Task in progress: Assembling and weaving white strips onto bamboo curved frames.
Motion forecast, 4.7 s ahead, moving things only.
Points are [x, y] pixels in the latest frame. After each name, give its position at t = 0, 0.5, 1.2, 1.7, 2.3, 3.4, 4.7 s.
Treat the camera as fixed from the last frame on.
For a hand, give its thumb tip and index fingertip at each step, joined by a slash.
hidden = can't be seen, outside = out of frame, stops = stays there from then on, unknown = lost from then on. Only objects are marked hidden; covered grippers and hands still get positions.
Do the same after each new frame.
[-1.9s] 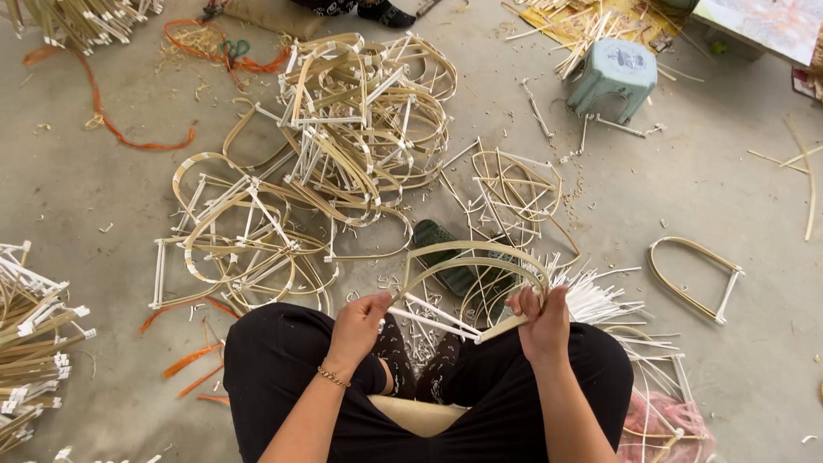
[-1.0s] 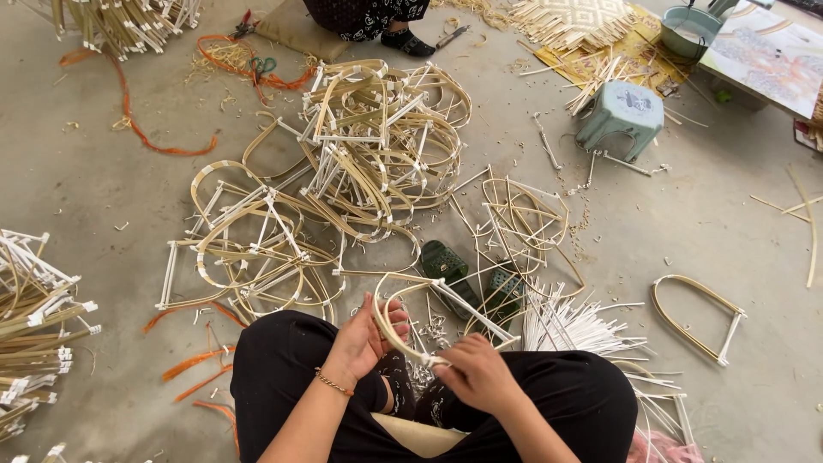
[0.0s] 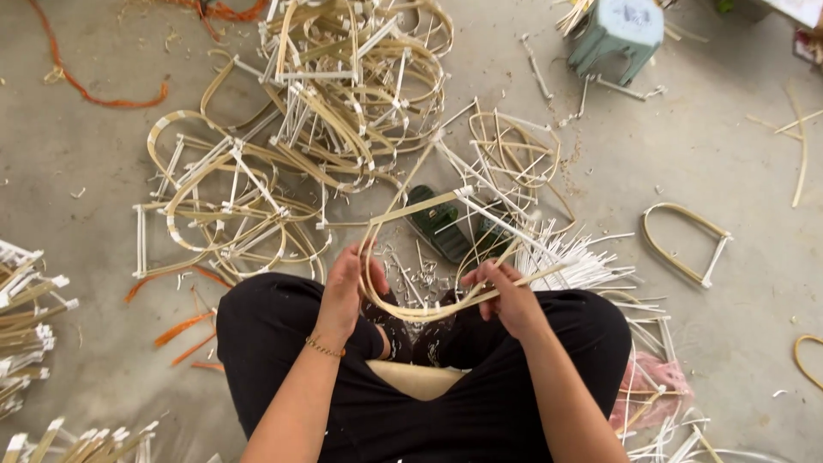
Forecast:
loose bamboo frame with thin white crossbars: [424, 238] [404, 205] [481, 248] [514, 270] stops
thin bamboo frame with loose white crossbar: [450, 257] [457, 261] [703, 248] hidden hidden [559, 98] [559, 98]
U-shaped bamboo frame with white crossbar: hidden hidden [618, 363] [618, 363] [643, 357] [665, 258] [508, 234]
left hand: [351, 258]/[377, 244] [351, 246]/[359, 233] [463, 272]/[447, 264] [416, 278]/[415, 282] [315, 275]/[312, 258] [460, 264]/[460, 235] [410, 234]/[408, 216]
right hand: [486, 264]/[478, 277] [492, 265]/[485, 265] [680, 305]/[677, 310] [592, 227]/[587, 228] [608, 361]/[608, 367] [805, 297]/[753, 302] [563, 273]/[551, 253]

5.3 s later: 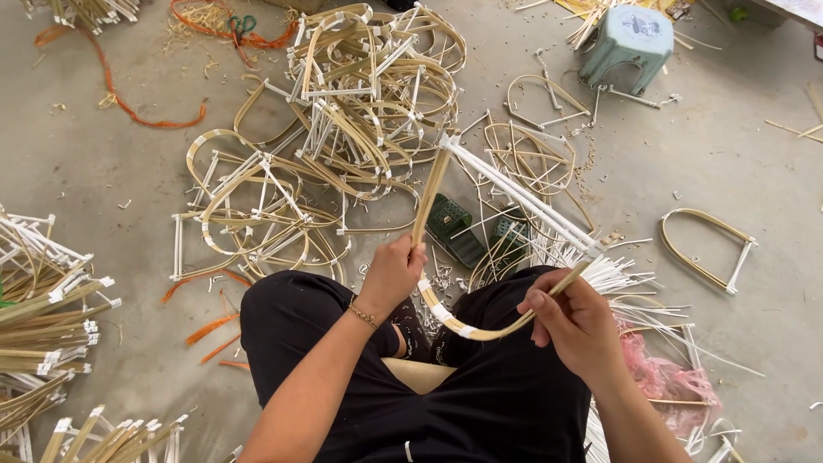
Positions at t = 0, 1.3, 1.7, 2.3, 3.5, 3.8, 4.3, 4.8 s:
U-shaped bamboo frame with white crossbar: [499, 251] [425, 257] [410, 256] [522, 249] [439, 272] [490, 294] [479, 264] hidden
left hand: [422, 246]/[419, 247] [395, 235]/[415, 226] [393, 227]/[412, 219] [409, 259]/[407, 227] [378, 207]/[383, 190] [419, 270]/[430, 228] [352, 247]/[368, 235] [336, 219]/[337, 207]

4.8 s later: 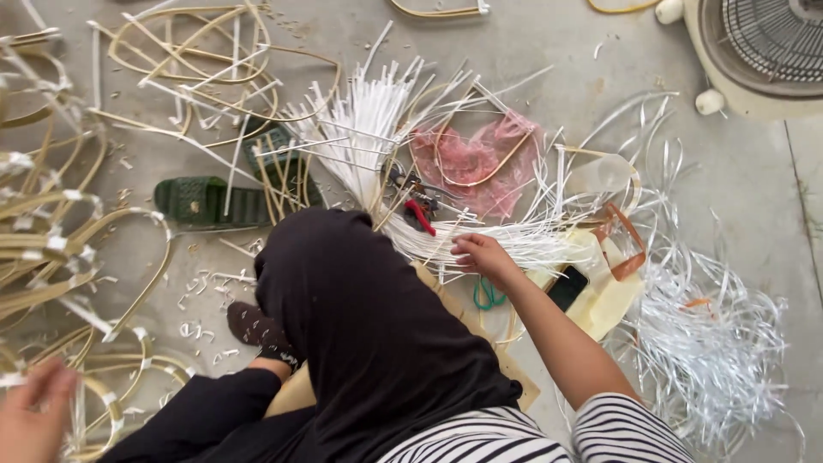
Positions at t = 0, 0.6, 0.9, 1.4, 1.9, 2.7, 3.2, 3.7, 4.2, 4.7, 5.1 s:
U-shaped bamboo frame with white crossbar: [482, 135] [473, 146] [474, 117] [464, 171] [413, 130] [347, 193] [310, 223] [257, 267] [173, 336] [260, 315] [246, 359]
pink plastic bag: [478, 165] [478, 165] [458, 127] [400, 180] [362, 139] outside outside outside stops
left hand: [98, 382]/[86, 364] [144, 383]/[128, 377] [127, 380]/[113, 377] [250, 258]/[248, 233] [234, 302]/[186, 251] outside outside outside [176, 452]/[188, 411] outside outside
right hand: [459, 242]/[452, 240] [467, 183]/[482, 185] [485, 143]/[487, 144] [509, 187]/[506, 179] [510, 147]/[478, 148] [352, 129]/[335, 145] unknown

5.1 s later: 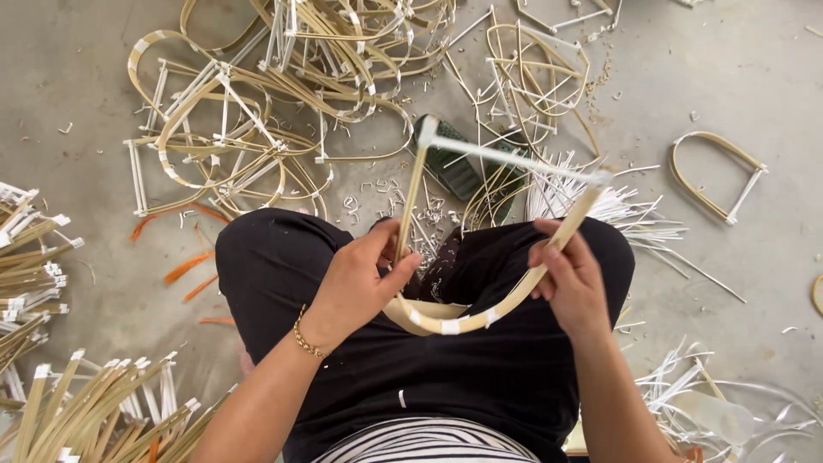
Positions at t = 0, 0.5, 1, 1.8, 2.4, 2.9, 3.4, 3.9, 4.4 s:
U-shaped bamboo frame with white crossbar: [489, 238] [473, 269] [451, 297] [394, 273] [419, 289] [419, 367] [424, 393] [417, 397] [414, 392]
red-handled pruning shears: [544, 293] [544, 293] [544, 293] [544, 293] [600, 320] [541, 334] [617, 333] [586, 326] [547, 335]
left hand: [421, 259]/[409, 229] [390, 201]/[388, 174] [393, 200]/[404, 191] [418, 252]/[423, 243] [448, 272]/[459, 247] [459, 285]/[481, 268] [462, 301]/[488, 275] [456, 309]/[481, 274] [454, 304]/[478, 274]
right hand: [552, 247]/[541, 225] [521, 308]/[520, 277] [544, 343]/[543, 307] [562, 299]/[612, 294] [639, 334]/[627, 329] [534, 383]/[584, 309] [587, 381]/[583, 350] [539, 371]/[550, 337] [530, 390]/[530, 339]

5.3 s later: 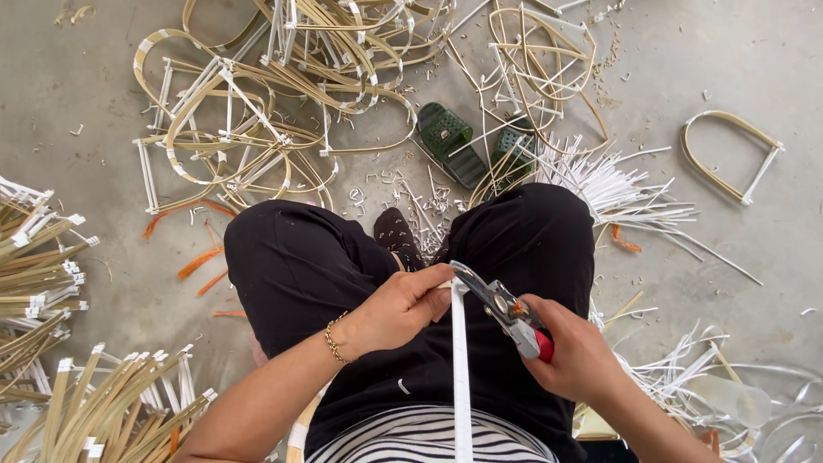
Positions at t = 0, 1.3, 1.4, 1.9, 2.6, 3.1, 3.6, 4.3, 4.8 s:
U-shaped bamboo frame with white crossbar: hidden [755, 419] [745, 414] [819, 434] outside [548, 405] [352, 220] [448, 224] [351, 306]
red-handled pruning shears: [508, 315] [572, 366] [572, 366] [572, 366] [572, 366] hidden hidden hidden hidden
long white strip: hidden hidden hidden hidden hidden outside [389, 456] hidden hidden
left hand: [451, 298]/[470, 280] [434, 172]/[421, 192] [422, 174]/[408, 192] [385, 164]/[363, 174] [290, 173]/[267, 169] [463, 268]/[468, 203] [342, 195]/[369, 182] [361, 196]/[387, 193] [357, 234]/[367, 214]
right hand: [523, 345]/[521, 302] [669, 362]/[681, 369] [660, 358]/[666, 366] [769, 427]/[772, 422] outside [680, 294]/[636, 250] [484, 357]/[449, 347] [610, 321]/[608, 289] [464, 341]/[466, 300]

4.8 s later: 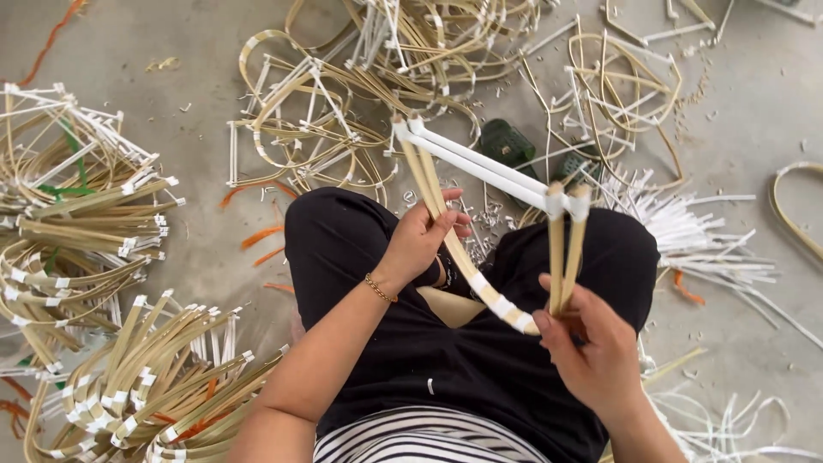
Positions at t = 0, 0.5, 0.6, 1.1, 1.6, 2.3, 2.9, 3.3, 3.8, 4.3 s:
U-shaped bamboo frame with white crossbar: [495, 231] [507, 269] [512, 279] [501, 297] [445, 326] [442, 331] [466, 311] [404, 268] [451, 381] [438, 391]
red-handled pruning shears: hidden hidden hidden hidden hidden hidden [600, 385] [613, 392] [599, 381] [562, 381]
left hand: [451, 209]/[461, 194] [436, 194]/[440, 170] [440, 208]/[440, 172] [470, 239]/[482, 187] [517, 346]/[534, 323] [513, 387]/[518, 366] [478, 255]/[508, 233] [461, 222]/[481, 231] [518, 310]/[540, 309] [505, 321]/[528, 320]
right hand: [541, 316]/[550, 280] [548, 341]/[547, 305] [557, 332]/[560, 296] [578, 342]/[570, 305] [551, 337]/[558, 372] [522, 386]/[538, 424] [607, 391]/[624, 397] [634, 419]/[638, 413] [569, 415]/[610, 375] [553, 447]/[560, 358]

